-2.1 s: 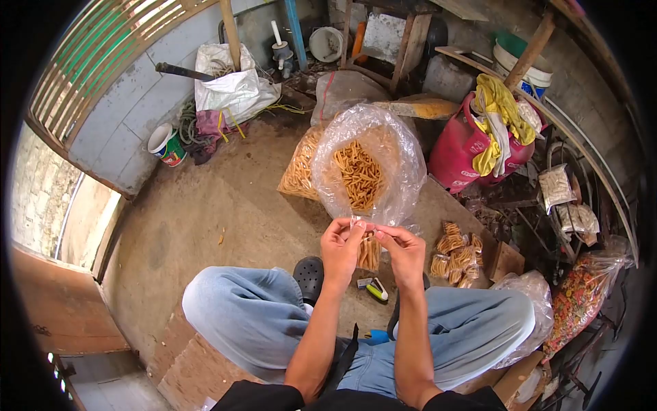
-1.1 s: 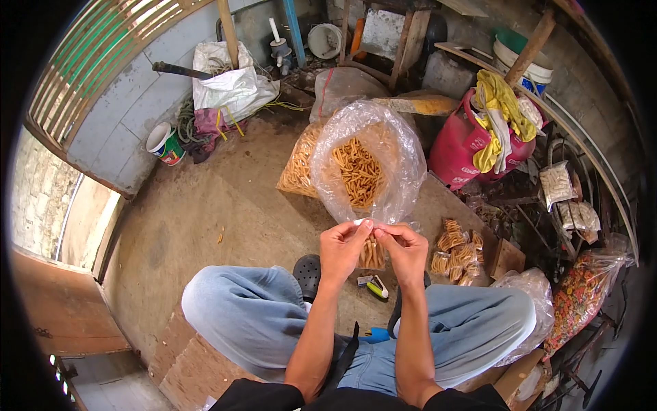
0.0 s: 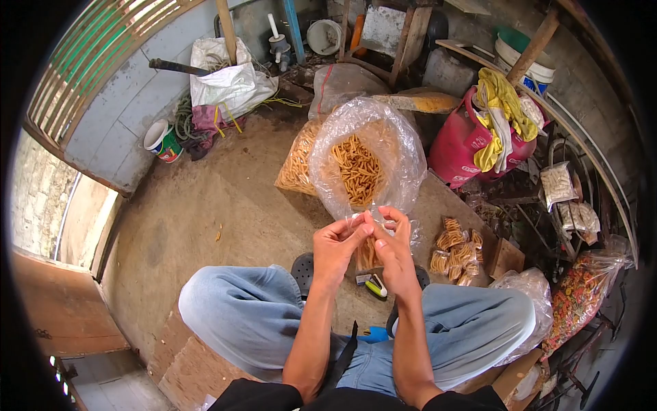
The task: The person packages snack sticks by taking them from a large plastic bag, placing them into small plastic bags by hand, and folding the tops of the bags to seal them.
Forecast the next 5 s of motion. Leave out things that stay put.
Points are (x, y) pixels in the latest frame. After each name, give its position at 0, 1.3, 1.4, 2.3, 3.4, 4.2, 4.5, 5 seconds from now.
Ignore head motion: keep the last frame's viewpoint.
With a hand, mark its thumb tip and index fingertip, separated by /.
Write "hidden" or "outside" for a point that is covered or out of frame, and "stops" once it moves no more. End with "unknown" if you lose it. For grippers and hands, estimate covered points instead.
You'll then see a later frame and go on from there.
small filled bag of snack sticks: (368, 250) (368, 256) (369, 255) (373, 257) (371, 260) stops
left hand: (366, 225)/(366, 216) (370, 227)/(371, 220) (368, 227)/(369, 218) (370, 235)/(373, 228) (374, 235)/(375, 235) (379, 239)/(381, 238) (383, 246)/(383, 246) (378, 240)/(381, 241)
right hand: (378, 243)/(371, 216) (375, 236)/(373, 230) (378, 234)/(376, 229) (386, 235)/(384, 229) (382, 240)/(380, 233) (384, 240)/(384, 232) (388, 237)/(385, 233) (389, 239)/(387, 228)

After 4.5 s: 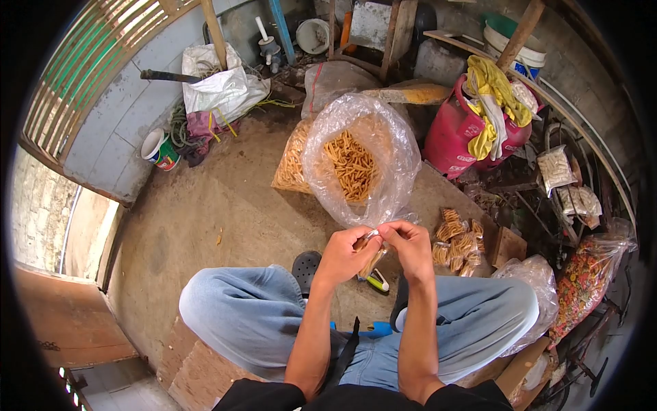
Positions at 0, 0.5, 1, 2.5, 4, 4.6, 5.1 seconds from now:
small filled bag of snack sticks: (371, 259) (366, 257) (362, 252) (365, 250) (360, 251) (365, 247) (366, 246)
left hand: (377, 239)/(377, 240) (371, 234)/(374, 235) (365, 229)/(369, 229) (363, 227)/(368, 225) (359, 228)/(361, 228) (362, 230)/(365, 230) (367, 229)/(369, 229)

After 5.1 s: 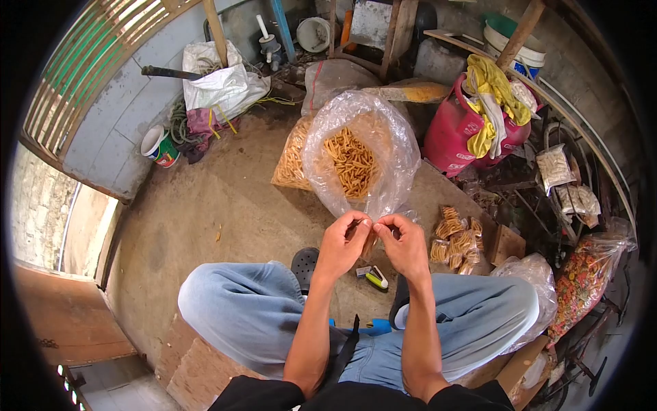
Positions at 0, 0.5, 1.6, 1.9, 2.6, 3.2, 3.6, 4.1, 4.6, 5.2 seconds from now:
small filled bag of snack sticks: (366, 240) (365, 243) (361, 241) (366, 238) (374, 241) (376, 242) (366, 241) (357, 236) (356, 232) (395, 199)
yellow-green and black stapler: (376, 278) (376, 278) (399, 206) (399, 231) (401, 239) (398, 236) (409, 228) (371, 278) stops
left hand: (367, 224)/(369, 224) (363, 222)/(363, 223) (364, 224)/(362, 224) (371, 229)/(369, 226) (381, 237)/(382, 231) (381, 237)/(382, 231) (364, 223)/(365, 220) (341, 212)/(356, 212) (354, 215)/(355, 210) (330, 205)/(333, 199)
right hand: (380, 226)/(380, 225) (384, 220)/(378, 222) (393, 219)/(392, 203) (401, 253)/(392, 220) (401, 260)/(397, 231) (393, 253)/(394, 232) (405, 248)/(404, 230) (370, 288)/(379, 272) (364, 244)/(367, 251) (391, 209)/(391, 205)

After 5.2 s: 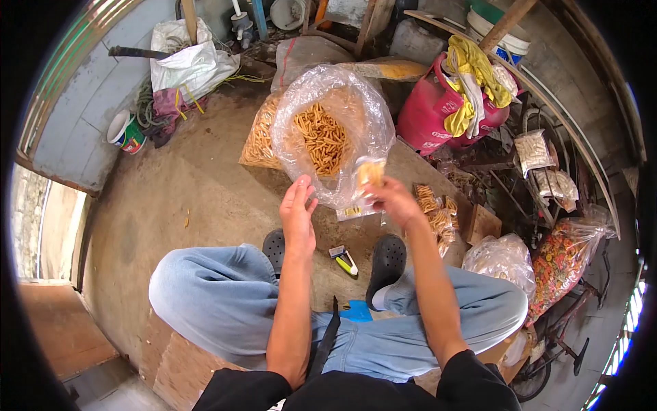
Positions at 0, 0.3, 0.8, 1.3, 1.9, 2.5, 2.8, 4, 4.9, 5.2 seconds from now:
small filled bag of snack sticks: (371, 176) (422, 209) (428, 227) hidden hidden hidden hidden hidden hidden hidden
small clear plastic bag: hidden hidden hidden (366, 204) (385, 192) (354, 180) (336, 199) (364, 188) (351, 199) (357, 180)
left hand: (302, 183)/(305, 177) (292, 185)/(296, 181) (312, 186)/(313, 187) (323, 190)/(324, 191) (339, 193)/(339, 195) (357, 153)/(361, 148) (322, 169)/(325, 163) (359, 182)/(356, 160) (347, 175)/(363, 162) (339, 189)/(347, 149)
right hand: (366, 186)/(366, 182) (424, 198)/(424, 206) (427, 230)/(423, 232) (358, 210)/(366, 215) (385, 194)/(383, 193) (365, 178)/(365, 177) (351, 181)/(347, 171) (380, 186)/(383, 175) (360, 213)/(347, 203) (398, 159)/(376, 153)

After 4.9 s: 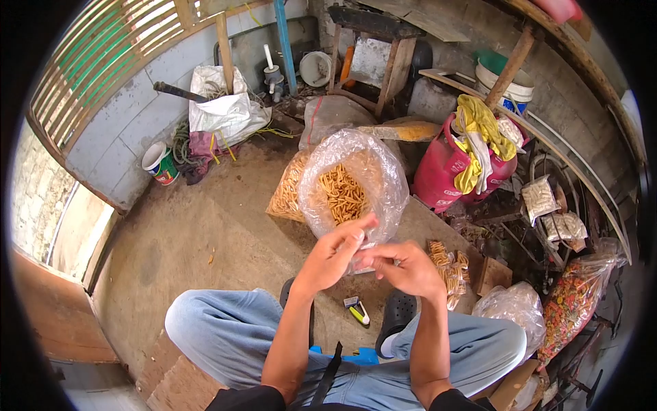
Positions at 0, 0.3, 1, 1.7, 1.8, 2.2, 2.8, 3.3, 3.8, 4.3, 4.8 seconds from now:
small clear plastic bag: (361, 252) (367, 236) (360, 232) (372, 257) (368, 257) (363, 257) (351, 243) (344, 234) (338, 231) stops
small bunch of snack sticks: hidden hidden hidden hidden hidden hidden hidden hidden (346, 193) (346, 195) (357, 180)
left hand: (359, 232)/(373, 221) (350, 242)/(360, 211) (343, 217)/(345, 227) (377, 268)/(371, 242) (376, 268)/(370, 243) (365, 268)/(361, 254) (360, 252)/(353, 242) (354, 239)/(348, 233) (350, 239)/(344, 230) (351, 245)/(343, 229) (352, 242)/(345, 224)
right hand: (368, 262)/(358, 255) (401, 219)/(384, 214) (390, 232)/(376, 218) (371, 256)/(366, 248) (370, 261)/(365, 255) (366, 244)/(365, 251) (339, 192)/(338, 191) (323, 189)/(326, 189) (344, 195)/(346, 199) (346, 201)/(347, 200) (358, 180)/(358, 180)

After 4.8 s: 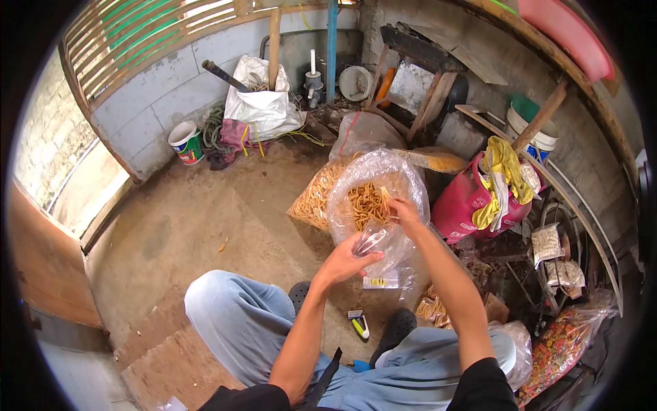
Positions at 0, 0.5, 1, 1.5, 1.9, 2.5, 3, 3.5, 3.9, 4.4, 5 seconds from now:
small clear plastic bag: (371, 241) (382, 252) (387, 270) (388, 274) (391, 274) (391, 276) (386, 238) (380, 235) stops
small bunch of snack sticks: (387, 199) (408, 235) (413, 256) (404, 263) (396, 270) (386, 278) (387, 238) (381, 241) stops
left hand: (382, 256)/(375, 238) (387, 268)/(385, 252) (393, 287)/(395, 273) (397, 283)/(401, 275) (391, 262)/(400, 271) (391, 257)/(402, 269) (355, 221)/(373, 228) (356, 222)/(366, 218) (354, 225)/(366, 218) (354, 227)/(367, 216) (359, 229)/(369, 217)
right hand: (389, 200)/(387, 199) (418, 238)/(412, 235) (422, 261)/(417, 254) (420, 263)/(415, 254) (418, 265)/(412, 255) (406, 272)/(401, 265) (420, 240)/(408, 229) (410, 247)/(403, 237) (404, 241)/(401, 232) (400, 257)/(394, 240) (405, 251)/(398, 230)

